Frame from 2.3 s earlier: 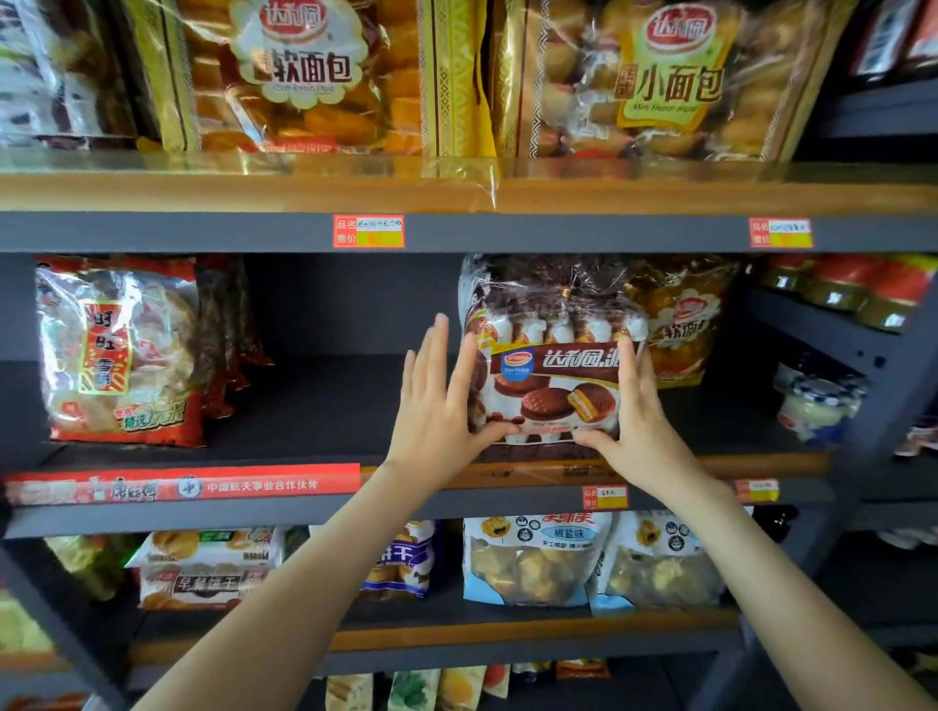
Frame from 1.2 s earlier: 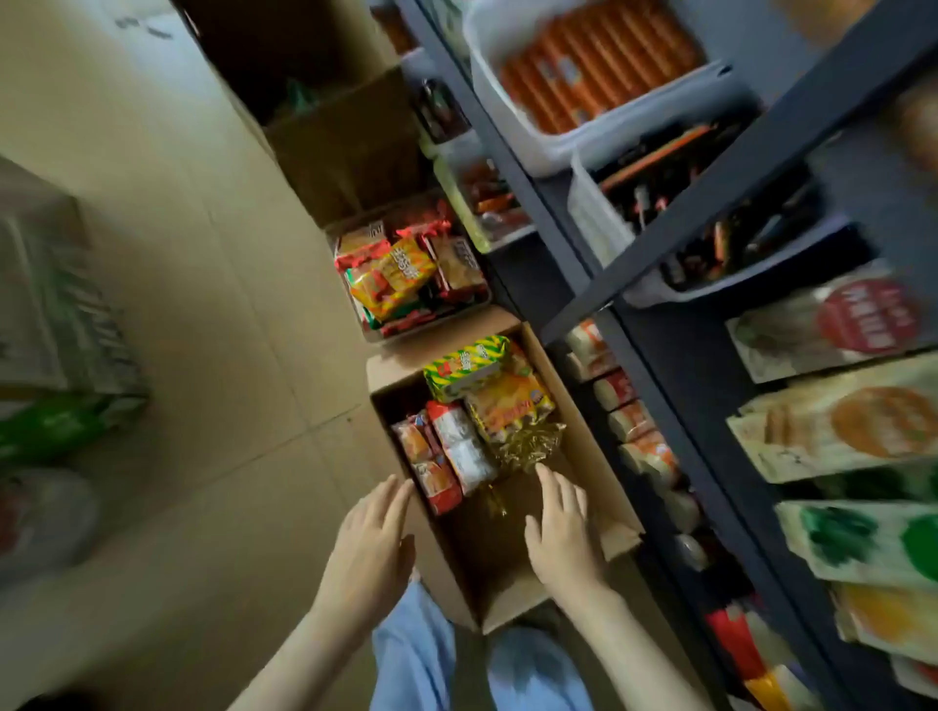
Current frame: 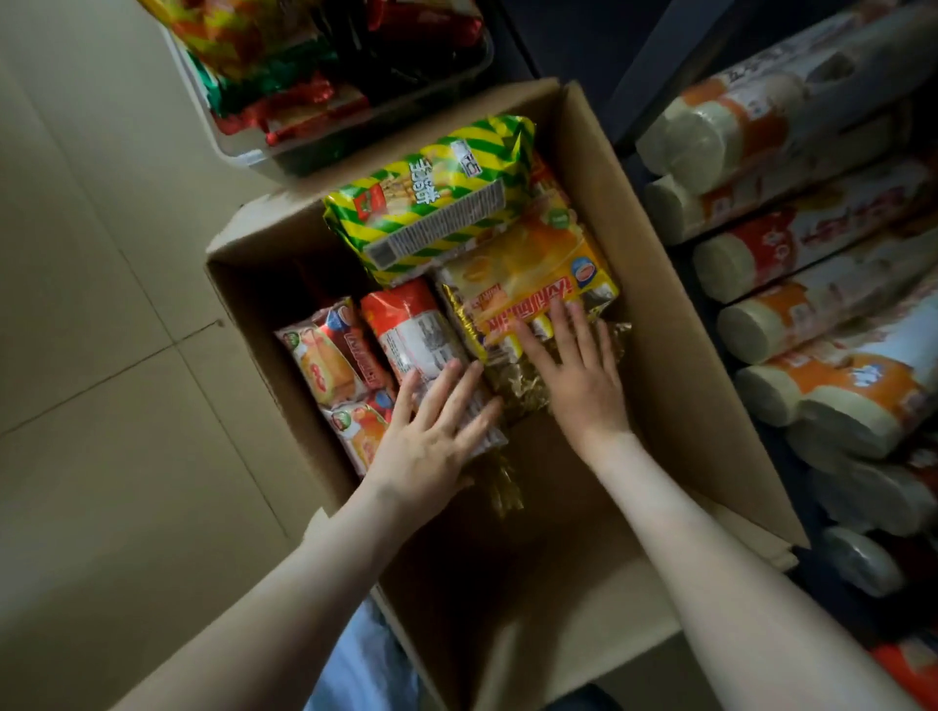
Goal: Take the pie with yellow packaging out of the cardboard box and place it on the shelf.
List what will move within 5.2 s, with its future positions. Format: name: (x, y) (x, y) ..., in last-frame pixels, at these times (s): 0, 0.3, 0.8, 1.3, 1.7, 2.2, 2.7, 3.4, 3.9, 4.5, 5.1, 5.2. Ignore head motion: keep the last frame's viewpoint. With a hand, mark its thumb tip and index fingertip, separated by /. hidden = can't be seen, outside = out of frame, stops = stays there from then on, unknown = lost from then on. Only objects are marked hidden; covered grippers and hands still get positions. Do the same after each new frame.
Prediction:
left hand: (451, 492)/(484, 394) (503, 514)/(512, 378) unknown
right hand: (563, 379)/(525, 313) (600, 340)/(569, 302) unknown

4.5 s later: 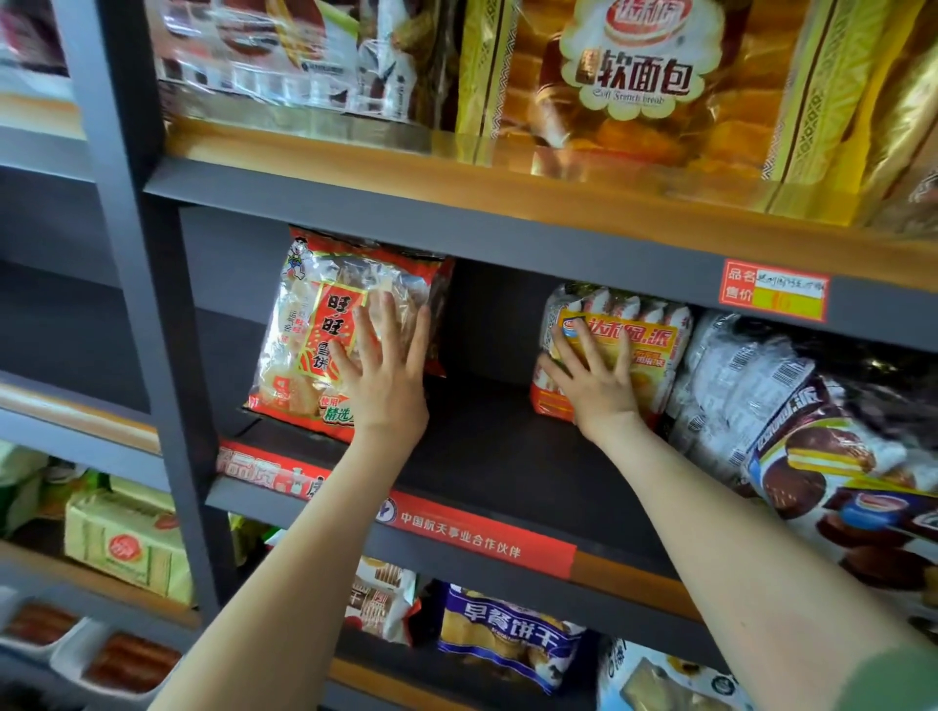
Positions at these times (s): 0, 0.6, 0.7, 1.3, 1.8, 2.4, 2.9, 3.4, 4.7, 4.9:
yellow pie bag: (613, 356) (579, 373) (579, 373) (579, 373) (579, 373) (579, 373) (579, 373) (579, 373) hidden hidden
yellow pie bag: outside outside outside outside outside outside outside (196, 635) (596, 402) (626, 397)
left hand: (417, 379)/(414, 302) (250, 608)/(241, 555) outside/(151, 696) outside outside outside outside (157, 577)/(85, 501) (553, 445)/(553, 313) (577, 438)/(570, 322)
right hand: (593, 406)/(546, 345) (283, 584)/(281, 533) outside/(185, 671) outside outside outside outside/(161, 645) (294, 630)/(335, 463) (570, 445)/(652, 339) (568, 443)/(621, 332)

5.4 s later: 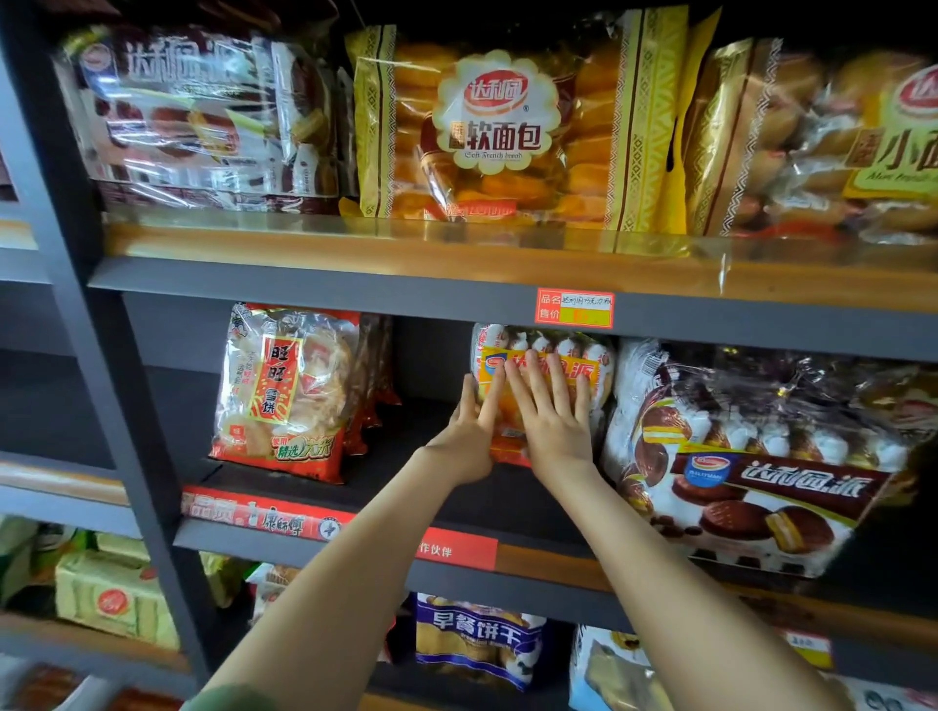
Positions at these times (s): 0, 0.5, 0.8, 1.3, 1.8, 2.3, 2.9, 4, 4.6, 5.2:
yellow pie bag: outside outside outside outside outside outside outside outside (288, 517) (463, 444)
left hand: (487, 453)/(500, 368) (324, 578)/(342, 543) outside outside outside outside outside outside (165, 522)/(130, 446) (413, 440)/(384, 376)
right hand: (535, 448)/(522, 363) (345, 552)/(342, 493) outside outside outside outside outside outside/(13, 578) (285, 573)/(382, 413) (475, 470)/(549, 369)

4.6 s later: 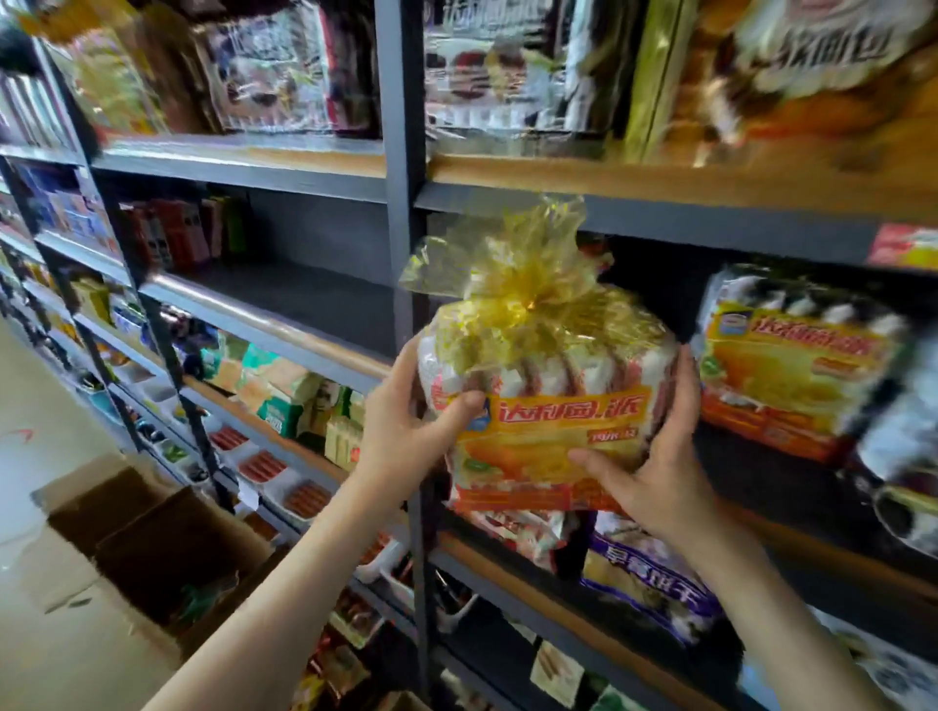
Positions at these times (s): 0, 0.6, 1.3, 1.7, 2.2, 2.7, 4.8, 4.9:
yellow pie bag: (550, 410) (701, 389) (774, 386) (780, 393) hidden hidden (829, 390) (829, 390)
red pie bag: outside outside outside outside outside outside (625, 358) (650, 357)
left hand: (480, 386)/(452, 327) (653, 375)/(628, 311) (714, 421)/(676, 309) (659, 399)/(643, 336) (315, 691)/(304, 658) outside (552, 404)/(522, 367) (581, 408)/(540, 342)
right hand: (561, 449)/(671, 331) (721, 415)/(857, 320) (767, 446)/(763, 342) (702, 428)/(730, 341) (396, 644)/(387, 596) outside (654, 445)/(681, 406) (663, 459)/(707, 412)

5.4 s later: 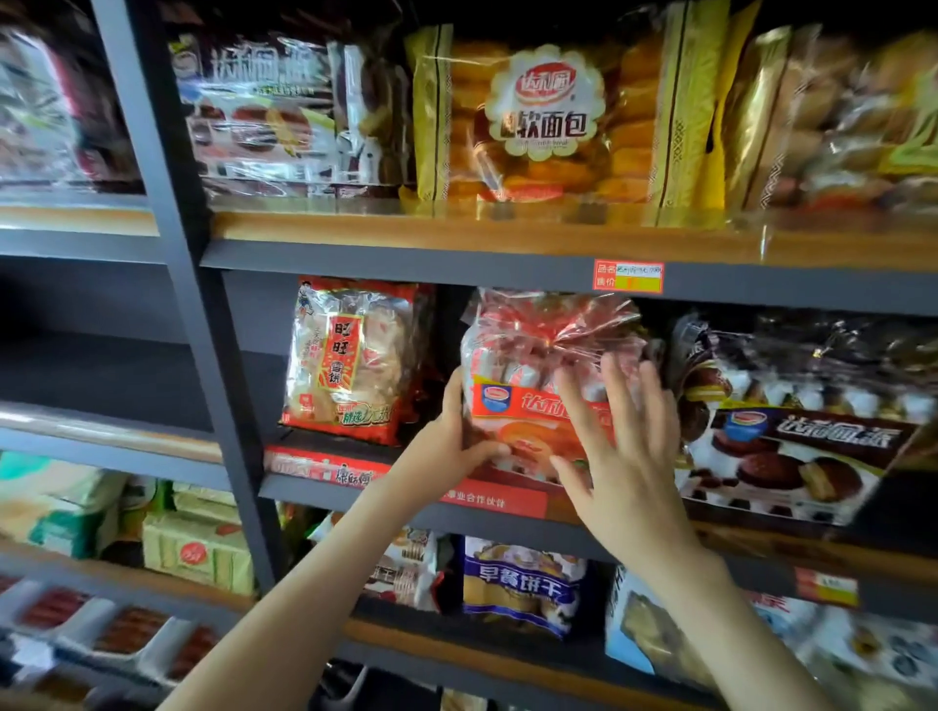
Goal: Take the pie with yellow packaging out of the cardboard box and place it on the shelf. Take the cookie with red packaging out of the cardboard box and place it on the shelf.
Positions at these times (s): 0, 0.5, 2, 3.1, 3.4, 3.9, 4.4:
red pie bag: (554, 399) (595, 401) hidden hidden hidden hidden hidden
left hand: (508, 444)/(472, 365) (536, 423)/(499, 356) outside outside unknown
right hand: (553, 449)/(571, 362) (555, 462)/(600, 355) outside outside unknown

